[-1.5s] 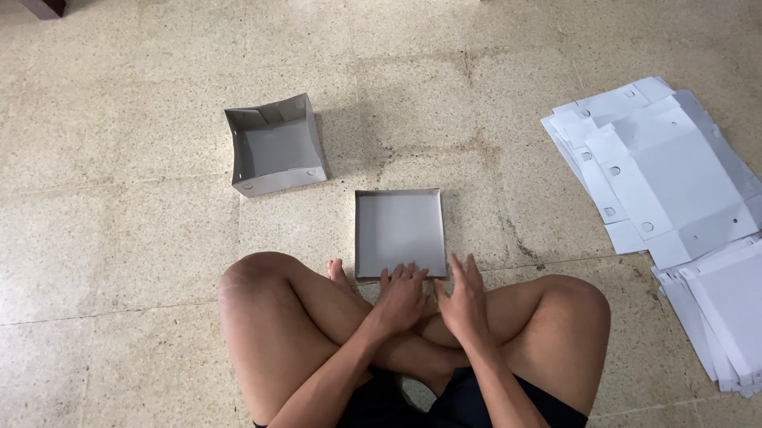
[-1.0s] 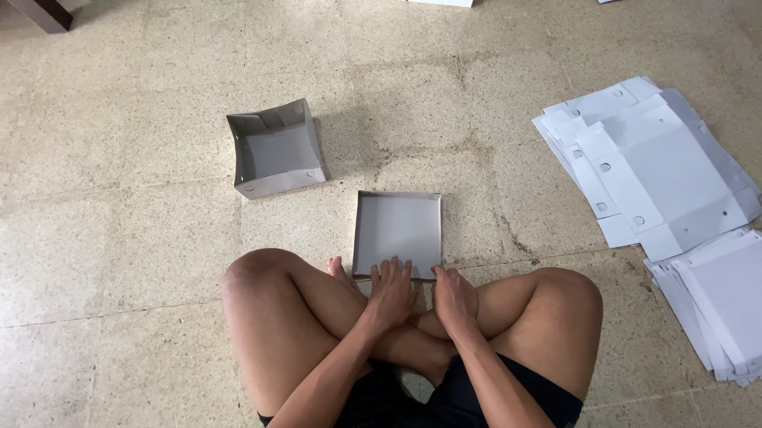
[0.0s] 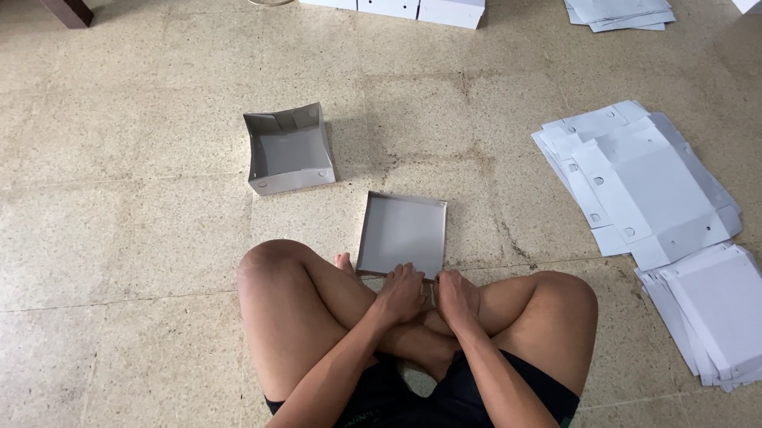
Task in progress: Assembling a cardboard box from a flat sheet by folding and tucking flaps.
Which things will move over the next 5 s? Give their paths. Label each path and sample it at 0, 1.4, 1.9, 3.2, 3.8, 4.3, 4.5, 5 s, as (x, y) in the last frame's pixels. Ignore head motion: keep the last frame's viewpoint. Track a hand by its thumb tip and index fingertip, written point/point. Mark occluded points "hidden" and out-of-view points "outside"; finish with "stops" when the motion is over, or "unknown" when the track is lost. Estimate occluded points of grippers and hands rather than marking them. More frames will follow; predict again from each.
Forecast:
shallow white cardboard box lid: (402, 237) (421, 220) (417, 215) (420, 219) stops
left hand: (421, 297)/(418, 276) (382, 257)/(388, 244) (380, 258)/(381, 259) (379, 256)/(385, 254) (378, 253)/(382, 250) (378, 256)/(385, 254) (379, 257)/(386, 254) (377, 253)/(380, 250)
right hand: (441, 277)/(442, 291) (457, 257)/(456, 257) (453, 254)/(452, 253) (451, 261)/(453, 261) stops

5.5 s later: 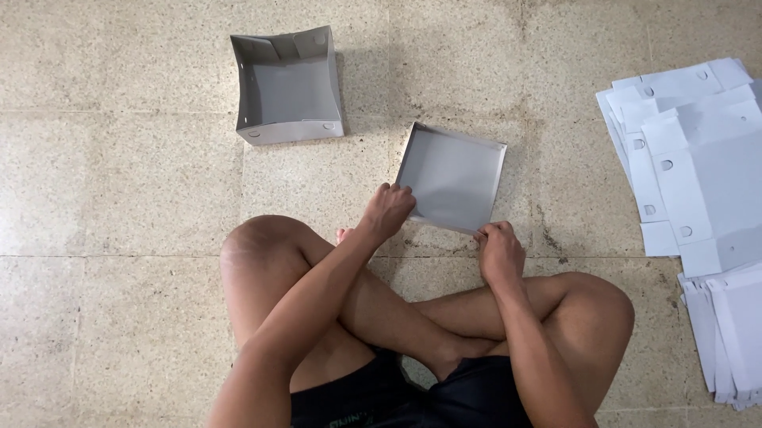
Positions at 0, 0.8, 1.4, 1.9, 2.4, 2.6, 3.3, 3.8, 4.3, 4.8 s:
shallow white cardboard box lid: (450, 178) (456, 174) (456, 178) (454, 176) (442, 167) (443, 168) (439, 168) (448, 180) stops
left hand: (396, 206)/(402, 206) (399, 210)/(399, 197) (396, 210)/(394, 200) (396, 203)/(398, 201) (414, 196)/(387, 205) (417, 206)/(390, 203) (412, 217)/(395, 210) (398, 212)/(396, 205) (393, 215)/(390, 207) (391, 210)/(396, 209)
right hand: (480, 231)/(481, 235) (478, 232)/(489, 216) (481, 236)/(494, 219) (475, 231)/(482, 225) (492, 233)/(476, 234) (488, 238)/(505, 214) (473, 235)/(501, 206) (477, 234)/(482, 219) (479, 235)/(494, 215) (479, 231)/(485, 218)

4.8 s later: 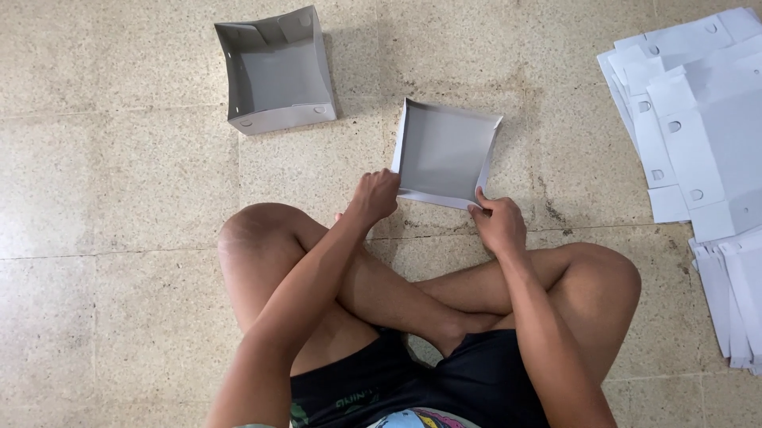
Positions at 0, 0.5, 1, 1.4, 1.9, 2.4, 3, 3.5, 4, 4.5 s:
shallow white cardboard box lid: (445, 155) (426, 157) (435, 160) (439, 165) (439, 163) (450, 166) (443, 164) (442, 162) (408, 153) (434, 172)
left hand: (384, 191)/(390, 189) (401, 184)/(384, 195) (404, 202)/(387, 190) (393, 204)/(388, 193) (388, 200)/(387, 197) (395, 204)/(387, 195) (387, 204)/(388, 198) (387, 197)/(386, 186) (384, 181)/(374, 147) (391, 186)/(395, 160)
right hand: (472, 207)/(479, 193) (489, 216)/(484, 207) (473, 212)/(485, 193) (468, 215)/(476, 208) (470, 216)/(480, 199) (476, 206)/(493, 203) (465, 221)/(486, 196) (471, 217)/(482, 200) (479, 211)/(493, 190) (471, 206)/(492, 201)

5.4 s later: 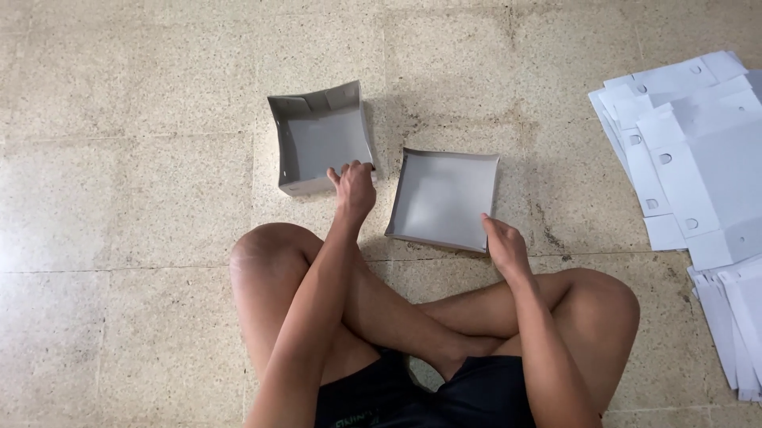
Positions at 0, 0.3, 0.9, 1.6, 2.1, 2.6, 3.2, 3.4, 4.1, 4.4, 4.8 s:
shallow white cardboard box lid: (443, 201) (466, 216) (564, 203) (567, 177) (424, 104) (421, 141) (426, 173) (431, 177) (430, 178) (422, 175) (447, 160)
deep white cardboard box base with holes: (321, 139) (372, 160) (417, 188) (423, 185) (422, 179) (425, 179) (427, 187) (430, 188) (431, 190) (422, 186) (476, 174)
left hand: (362, 187)/(370, 174) (397, 208)/(412, 202) (373, 220)/(352, 175) (376, 219)/(369, 183) (381, 217)/(369, 180) (382, 211)/(368, 176) (386, 213)/(352, 176) (385, 220)/(372, 173) (417, 227)/(436, 189) (421, 229)/(427, 193) (444, 221)/(453, 193)
right hand: (485, 213)/(485, 219) (506, 231)/(505, 246) (583, 234)/(583, 233) (576, 218)/(604, 197) (460, 123)/(448, 94) (457, 152)/(443, 129) (429, 230)/(422, 210) (430, 240)/(424, 218) (447, 231)/(458, 224) (441, 228)/(473, 210) (444, 224)/(463, 205)

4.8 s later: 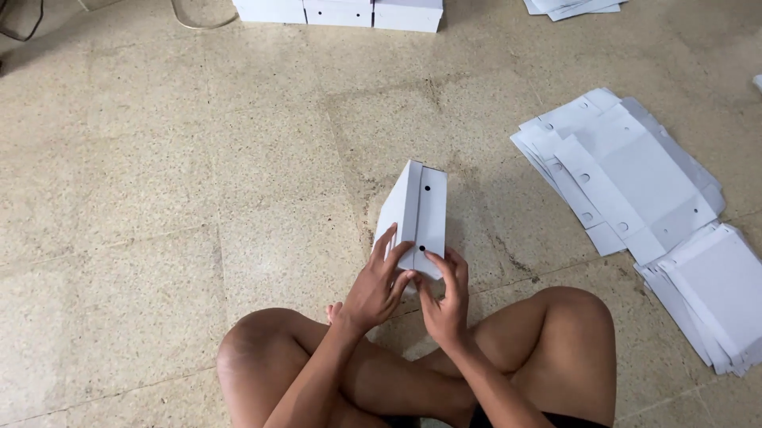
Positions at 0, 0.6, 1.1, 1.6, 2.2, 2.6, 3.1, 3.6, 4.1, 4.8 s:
shallow white cardboard box lid: (400, 214) (407, 213) (404, 213) (407, 206) (413, 223) (397, 231) (399, 234) (380, 239) (380, 222) (369, 226)
deep white cardboard box base with holes: (429, 220) (430, 215) (427, 215) (433, 204) (440, 233) (423, 227) (440, 245) (411, 231) (413, 222) (370, 237)
left hand: (411, 270)/(413, 242) (419, 271)/(412, 244) (395, 257)/(395, 233) (380, 249)/(400, 237) (392, 263)/(400, 239) (388, 267)/(390, 234) (396, 279)/(400, 239) (393, 294)/(374, 237) (393, 276)/(397, 252) (395, 296)/(401, 261)
right hand: (412, 272)/(424, 251) (423, 268)/(432, 250) (433, 265)/(434, 239) (447, 279)/(440, 241) (474, 273)/(445, 257) (426, 284)/(439, 247) (442, 290)/(429, 277) (423, 285)/(423, 268) (426, 265)/(438, 249) (420, 277)/(432, 243)

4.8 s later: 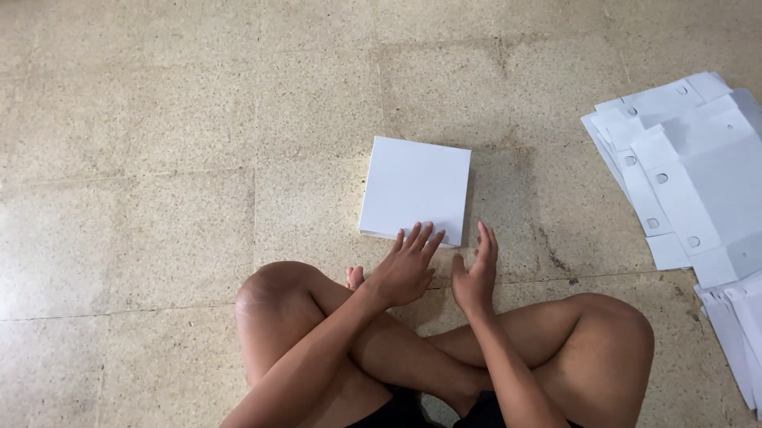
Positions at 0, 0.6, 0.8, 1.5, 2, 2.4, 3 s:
shallow white cardboard box lid: (416, 190) (356, 133) (315, 110) (294, 105) (309, 106) stops
deep white cardboard box base with holes: (414, 202) (360, 145) (321, 121) (300, 116) (312, 120) stops
left hand: (429, 267)/(443, 234) (434, 219)/(433, 182) (417, 201)/(411, 160) (417, 192)/(410, 145) (416, 197)/(412, 165) (429, 235)/(426, 212) (442, 208)/(456, 209)
right hand: (459, 253)/(480, 221) (381, 190)/(375, 169) (341, 165)/(333, 145) (331, 160)/(337, 128) (389, 222)/(391, 198) (526, 249)/(526, 230) (553, 226)/(581, 213)

